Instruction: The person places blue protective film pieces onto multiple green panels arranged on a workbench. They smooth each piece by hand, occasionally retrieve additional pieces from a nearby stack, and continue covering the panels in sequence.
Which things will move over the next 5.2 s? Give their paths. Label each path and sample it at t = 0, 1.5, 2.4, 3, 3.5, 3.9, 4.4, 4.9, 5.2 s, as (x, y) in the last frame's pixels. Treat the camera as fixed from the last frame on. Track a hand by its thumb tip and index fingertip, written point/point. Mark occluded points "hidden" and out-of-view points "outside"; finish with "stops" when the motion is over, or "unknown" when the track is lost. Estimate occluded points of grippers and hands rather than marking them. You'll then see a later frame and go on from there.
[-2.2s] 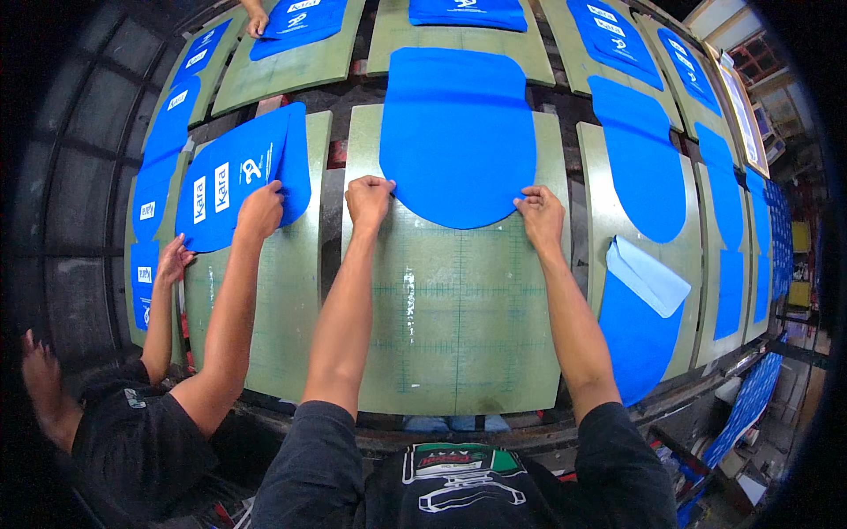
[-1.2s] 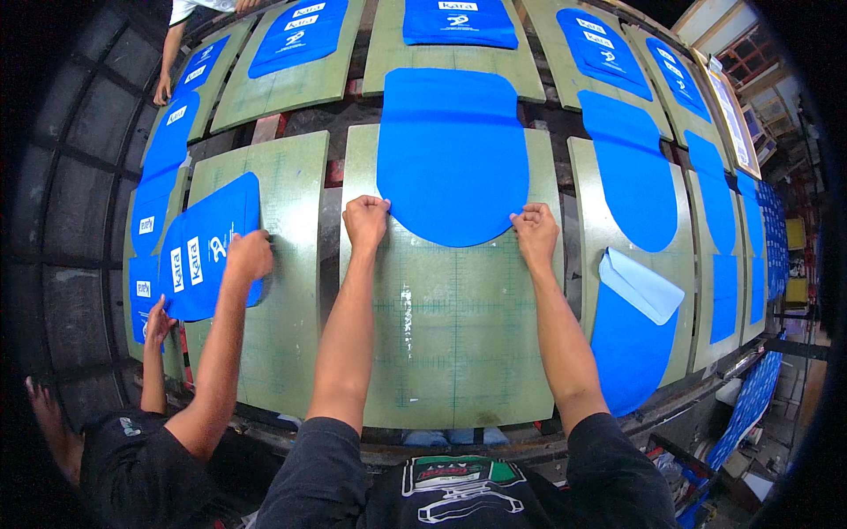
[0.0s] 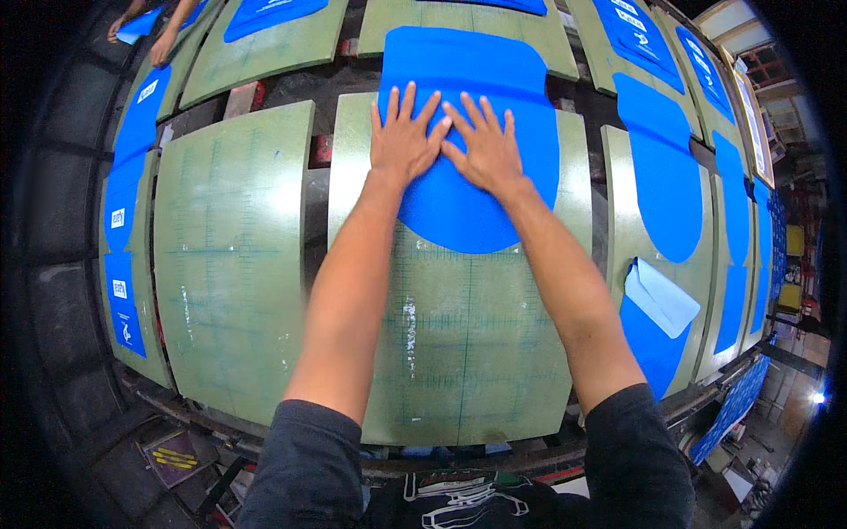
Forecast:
blue rounded fabric piece: (656, 331) (630, 339) (329, 429) (237, 327) (232, 325) (242, 322) (275, 383) (233, 446) (184, 392)
blue rounded fabric piece: hidden hidden hidden hidden hidden hidden (222, 308) (221, 333) (221, 333)
left hand: (447, 127)/(434, 94) (602, 360)/(588, 339) (239, 386)/(259, 370) (214, 355)/(216, 349) (225, 371)/(228, 366) (225, 355)/(239, 352) (229, 366)/(243, 362) (196, 419)/(251, 433) (167, 362)/(199, 370)
right hand: (446, 145)/(455, 106) (647, 357)/(661, 358) (335, 478)/(361, 417) (327, 339)/(339, 338) (337, 338)/(352, 340) (353, 352)/(372, 347) (334, 457)/(324, 434) (196, 481)/(187, 447) (135, 387)/(137, 374)

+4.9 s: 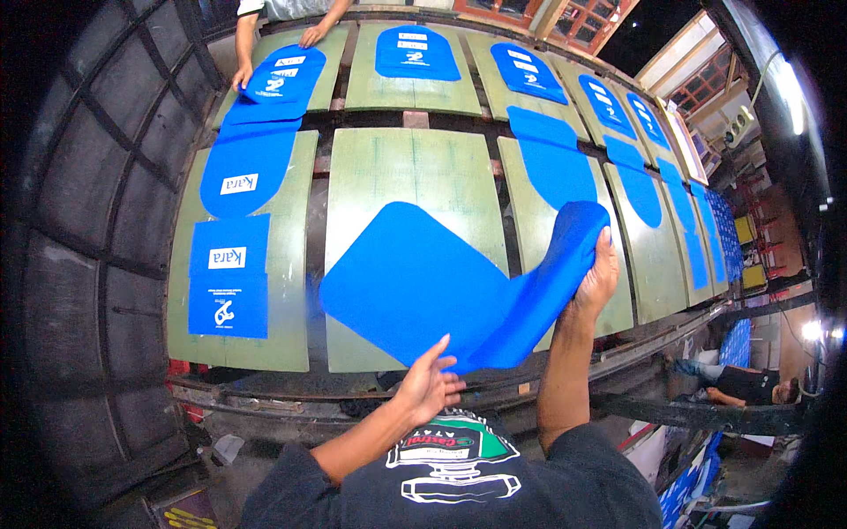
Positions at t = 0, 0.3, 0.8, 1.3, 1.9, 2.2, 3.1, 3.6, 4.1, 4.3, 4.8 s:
blue rounded fabric piece: (545, 291) (508, 255) (442, 92) (411, 128) (410, 146) (413, 153) stops
blue rounded fabric piece: (413, 286) (413, 286) (413, 286) (413, 286) (413, 286) (413, 286) (425, 299) (426, 306) stops
left hand: (443, 337)/(463, 367) (436, 267)/(463, 275) (378, 60)/(380, 69) (373, 138)/(371, 141) (362, 171)/(359, 177) (361, 180)/(357, 187) (377, 274)/(363, 264) (349, 235)/(323, 221) (374, 180)/(356, 181) (373, 180)/(366, 187) (364, 179)/(361, 185)
right hand: (607, 229)/(591, 223) (574, 187)/(563, 188) (523, 56)/(515, 59) (471, 145)/(467, 150) (464, 176)/(472, 169) (464, 188)/(473, 181) (433, 253)/(436, 233) (458, 208)/(470, 203) (447, 183)/(455, 185) (460, 185)/(462, 189) (462, 185)/(465, 191)

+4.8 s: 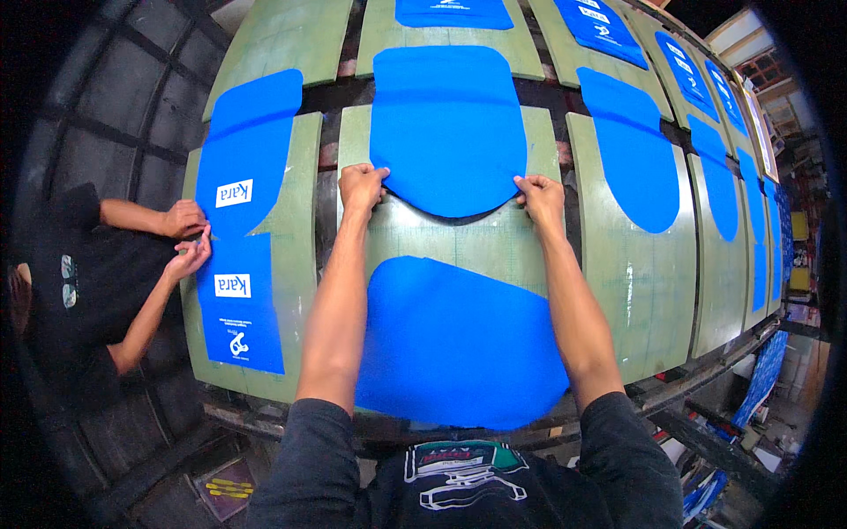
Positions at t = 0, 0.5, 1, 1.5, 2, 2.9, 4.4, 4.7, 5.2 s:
blue rounded fabric piece: (458, 344) (458, 344) (458, 344) (458, 344) (458, 344) (458, 344) (477, 354) (465, 357) (471, 373)
left hand: (385, 170)/(381, 180) (380, 178)/(374, 185) (382, 181)/(375, 184) (384, 179)/(376, 183) (384, 180)/(377, 184) (445, 115)/(437, 93) (441, 226)/(408, 195) (416, 291)/(389, 268) (410, 399)/(416, 387)
right hand: (515, 177)/(519, 182) (517, 185)/(520, 188) (518, 185)/(522, 189) (520, 185)/(525, 190) (522, 185)/(525, 191) (447, 128)/(451, 101) (543, 340)/(577, 316) (543, 334)/(555, 321) (561, 353)/(555, 344)

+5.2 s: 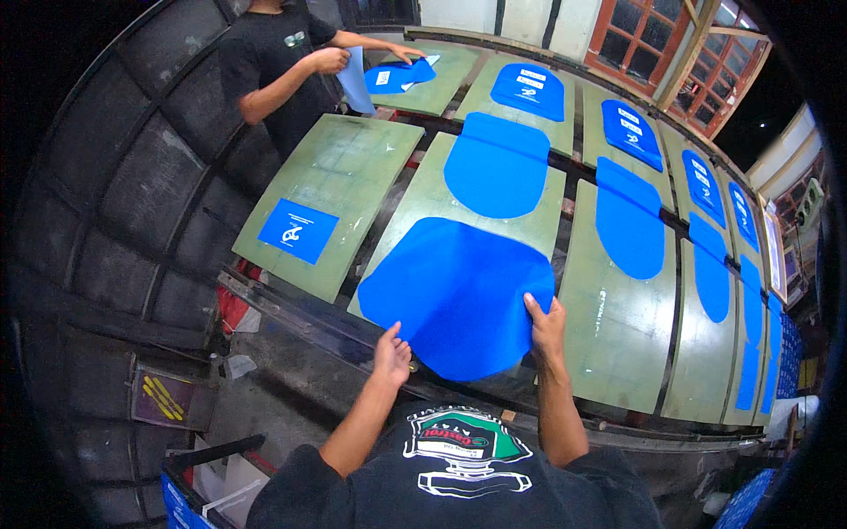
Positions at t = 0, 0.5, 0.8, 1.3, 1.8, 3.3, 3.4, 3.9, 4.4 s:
blue rounded fabric piece: (457, 296) (544, 313) (537, 237) (457, 250) (487, 266) (463, 273) (459, 271) (454, 268) (453, 263)
left hand: (398, 322)/(403, 336) (476, 339)/(491, 349) (475, 252)/(484, 252) (374, 241)/(377, 239) (282, 244)/(274, 238) (298, 239)/(297, 241) (348, 276)/(355, 284) (420, 288)/(419, 292) (395, 267)/(407, 286)
right hand: (528, 296)/(525, 294) (573, 279)/(571, 273) (586, 197)/(588, 193) (505, 322)/(517, 318) (500, 344)/(512, 344) (491, 346)/(495, 347) (491, 343)/(493, 344) (503, 347)/(502, 355) (505, 339)/(507, 339)

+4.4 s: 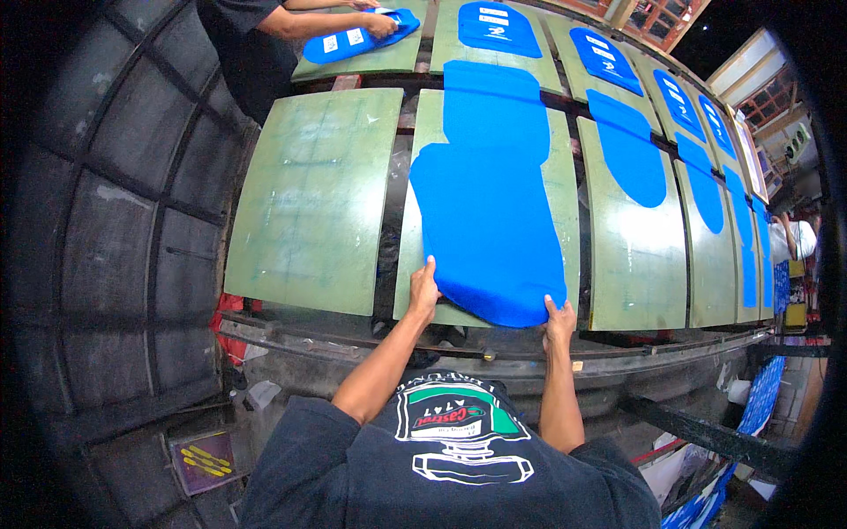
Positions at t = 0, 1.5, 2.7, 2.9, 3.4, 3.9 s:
blue rounded fabric piece: (487, 233) (217, 236) (320, 94) (341, 93) (339, 104) (333, 113)
left hand: (425, 253)/(441, 269) (210, 209)/(222, 205) (278, 107)/(279, 110) (305, 114)/(305, 119) (301, 128)/(297, 132) (293, 141)/(290, 145)
right hand: (552, 295)/(552, 294) (331, 309)/(322, 316) (382, 100)/(385, 95) (391, 114)/(394, 111) (385, 127)/(390, 124) (382, 138)/(388, 135)

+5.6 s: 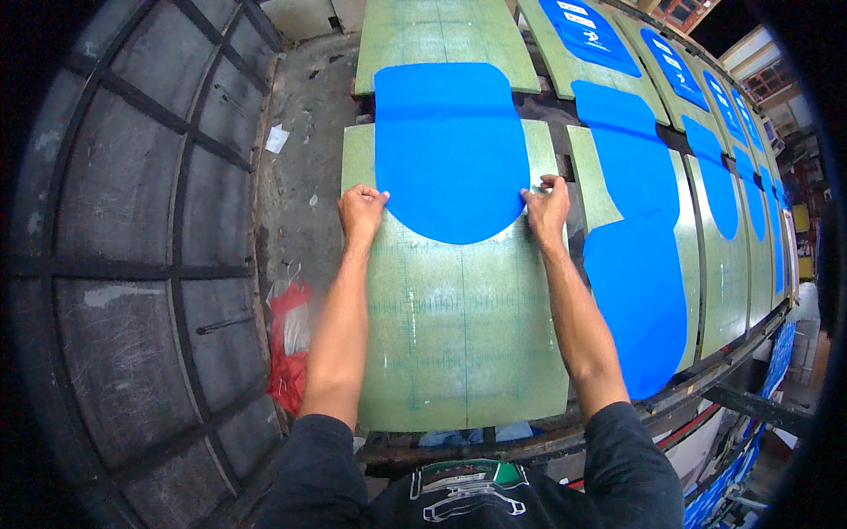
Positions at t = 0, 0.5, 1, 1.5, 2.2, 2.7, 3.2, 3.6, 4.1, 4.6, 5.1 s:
left hand: (387, 194)/(378, 195) (440, 137)/(428, 112) (477, 222)/(480, 185) (511, 246)/(498, 235) (709, 417)/(704, 414) (736, 450)/(735, 448) (751, 446)/(749, 444) (738, 369)/(737, 368) (760, 367)/(756, 365) (761, 361)/(758, 359) (764, 362)/(762, 360)
right hand: (523, 191)/(539, 179) (464, 147)/(473, 117) (382, 336)/(376, 298) (604, 442)/(605, 431) (710, 451)/(708, 447) (719, 469)/(717, 468) (729, 481)/(728, 479) (751, 458)/(750, 457) (757, 429)/(756, 431) stops

